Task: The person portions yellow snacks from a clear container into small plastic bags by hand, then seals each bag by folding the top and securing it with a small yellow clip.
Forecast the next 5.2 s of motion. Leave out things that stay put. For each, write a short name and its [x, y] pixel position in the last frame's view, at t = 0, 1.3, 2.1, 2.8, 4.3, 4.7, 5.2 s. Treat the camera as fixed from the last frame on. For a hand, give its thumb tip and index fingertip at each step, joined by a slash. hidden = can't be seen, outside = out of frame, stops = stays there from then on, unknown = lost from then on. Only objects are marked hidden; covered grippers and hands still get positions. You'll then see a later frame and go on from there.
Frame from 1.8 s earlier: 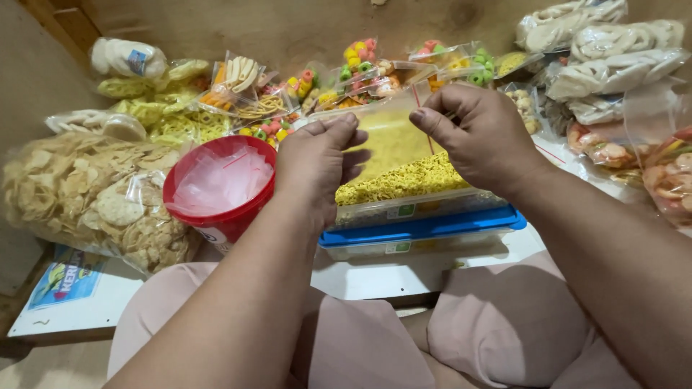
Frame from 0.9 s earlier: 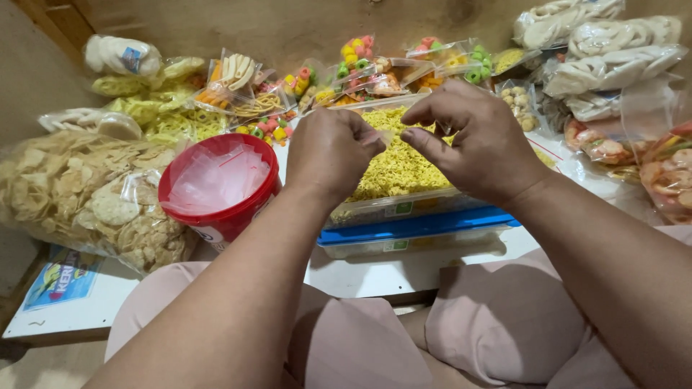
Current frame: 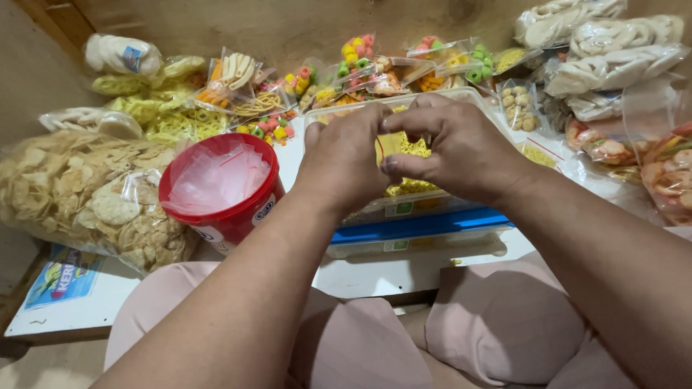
small clear zip bag with red strip: [389, 149] [357, 160] [365, 158] [381, 131] [372, 141] [371, 131] [350, 127]
clear plastic spoon: hidden [468, 162] [422, 145] [406, 102] [423, 120] [401, 99] [452, 135]
left hand: [393, 172]/[391, 130] [374, 177]/[350, 153] [364, 176]/[349, 153] [417, 145]/[382, 124] [358, 163]/[356, 145] [404, 137]/[372, 113] [341, 145]/[339, 126]
right hand: [387, 166]/[380, 128] [503, 132]/[501, 123] [478, 131]/[470, 127] [427, 74]/[427, 68] [475, 102]/[465, 91] [426, 67]/[428, 61] [482, 109]/[480, 97]

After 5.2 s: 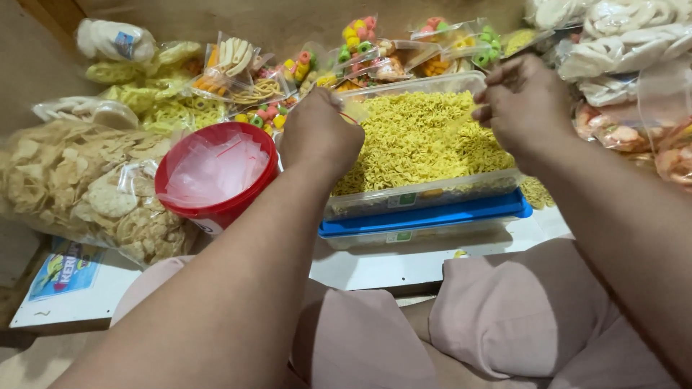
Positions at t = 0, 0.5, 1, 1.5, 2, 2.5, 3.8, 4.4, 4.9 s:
small clear zip bag with red strip: [353, 115] [361, 132] [372, 126] [380, 115] [360, 130] [343, 140] [376, 121] [362, 134] [391, 156]
clear plastic spoon: [460, 122] [426, 134] [425, 99] [412, 85] [432, 36] [467, 107] [411, 85] hidden hidden
left hand: [344, 133]/[341, 114] [354, 141]/[346, 125] [364, 146]/[359, 122] [404, 125]/[374, 99] [384, 102]/[357, 81] [354, 99]/[328, 87] [398, 132]/[378, 105] [349, 89]/[358, 78] [366, 56]/[379, 55]
right hand: [492, 95]/[490, 81] [488, 113]/[481, 109] [477, 82]/[474, 74] [440, 47]/[446, 30] outside [510, 76]/[512, 61] [452, 30]/[454, 23] [517, 39]/[514, 24] [414, 121]/[409, 120]

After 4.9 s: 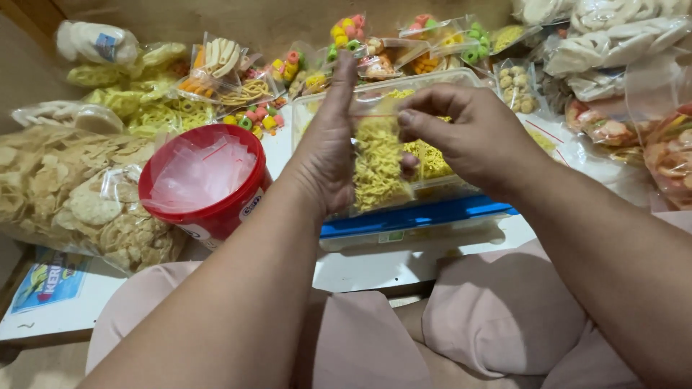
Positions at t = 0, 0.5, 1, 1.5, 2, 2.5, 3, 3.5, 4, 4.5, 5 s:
small clear zip bag with red strip: [378, 157] [400, 127] [401, 112] [404, 144] [405, 161] [403, 157] [397, 149] [394, 147] [397, 141] [388, 129] [402, 146]
left hand: [346, 55]/[365, 54] [385, 104]/[387, 103] [371, 86]/[377, 96] [392, 102]/[390, 108] [405, 118]/[391, 130] [401, 117]/[394, 121] [400, 106]/[391, 113] [387, 102]/[391, 111] [372, 94]/[381, 117] [405, 126]/[379, 129] [409, 126]/[384, 136]
right hand: [401, 120]/[396, 119] [410, 102]/[411, 105] [425, 81]/[427, 87] [417, 99]/[426, 107] [408, 119]/[411, 123] [409, 114]/[412, 118] [401, 106]/[408, 114] [405, 102]/[413, 107] [410, 82]/[422, 100] [410, 110]/[422, 120] [412, 96]/[426, 112]

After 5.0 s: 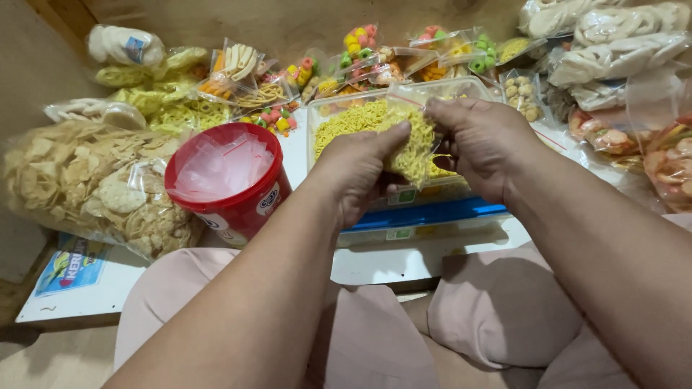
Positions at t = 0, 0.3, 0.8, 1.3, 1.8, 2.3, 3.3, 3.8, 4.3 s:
small clear zip bag with red strip: [411, 138] [413, 145] [421, 111] [550, 103] [560, 187] stops
small clear zip bag with red strip: hidden hidden hidden hidden hidden hidden [296, 123] [221, 143] [229, 106]
left hand: [416, 126]/[392, 137] [404, 118]/[403, 151] [417, 135]/[401, 145] [316, 127]/[325, 132] [220, 156]/[216, 149] [255, 173]/[238, 169] [294, 105]/[305, 107] [233, 135]/[224, 132] [209, 117]/[205, 108]
right hand: [419, 100]/[432, 115] [410, 118]/[423, 118] [406, 125]/[411, 122] [539, 98]/[543, 99] [520, 114]/[537, 79] [411, 181]/[393, 176] [444, 116]/[428, 111] [442, 135]/[428, 132] [447, 137]/[433, 134]

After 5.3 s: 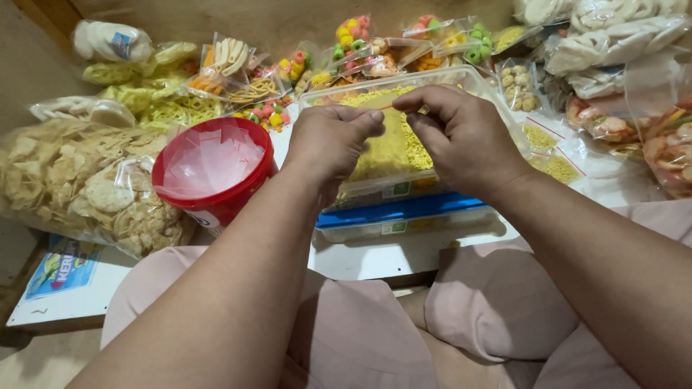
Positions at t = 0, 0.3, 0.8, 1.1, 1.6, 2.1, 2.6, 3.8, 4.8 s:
small clear zip bag with red strip: [381, 135] [380, 125] [386, 133] [390, 131] [380, 134] [379, 138] [380, 130] [371, 115] [387, 137]
left hand: [382, 115]/[380, 120] [389, 128]/[372, 135] [396, 138]/[374, 143] [403, 135]/[374, 136] [386, 146]/[385, 131] [397, 152]/[385, 147] [397, 140]/[365, 114] [371, 135]/[366, 153] [394, 157]/[393, 65]
right hand: [412, 115]/[394, 107] [407, 121]/[389, 103] [410, 134]/[393, 132] [420, 139]/[405, 139] [388, 144]/[388, 145] [405, 130]/[383, 137] [419, 130]/[387, 132] [416, 121]/[397, 118] [396, 134]/[381, 136]

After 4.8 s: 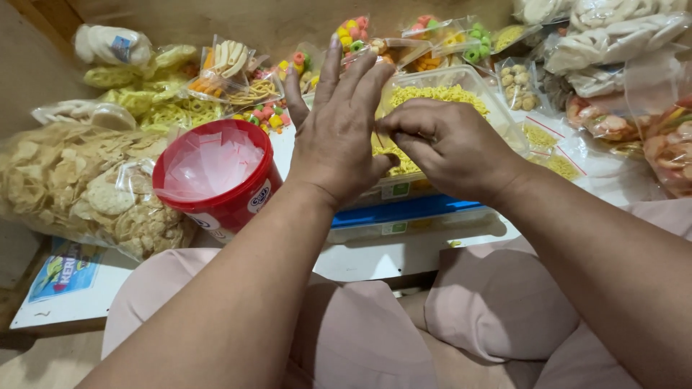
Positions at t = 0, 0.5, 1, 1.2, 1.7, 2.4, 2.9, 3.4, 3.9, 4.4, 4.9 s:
small clear zip bag with red strip: [383, 138] [349, 123] [353, 148] [358, 152] [357, 144] [373, 112] [343, 112] [358, 131] [348, 125] [375, 104] [344, 105]
clear plastic spoon: hidden [423, 142] [441, 140] [422, 142] [407, 131] [399, 79] [444, 90] [428, 137] [413, 123] [402, 74] [450, 83]
left hand: [391, 158]/[388, 67] [367, 136]/[343, 103] [356, 162]/[340, 144] [356, 163]/[345, 150] [359, 162]/[346, 137] [400, 124]/[366, 118] [359, 124]/[339, 121] [361, 147]/[341, 126] [338, 136]/[329, 121] [386, 121]/[365, 111] [350, 123]/[337, 107]
right hand: [392, 135]/[377, 138] [437, 97]/[425, 92] [470, 113]/[475, 96] [458, 108]/[464, 92] [454, 110]/[450, 109] [424, 44]/[430, 26] [473, 52]/[472, 40] [456, 104]/[464, 90] [461, 106]/[456, 106] [438, 40]/[442, 25] [483, 31]/[480, 20]

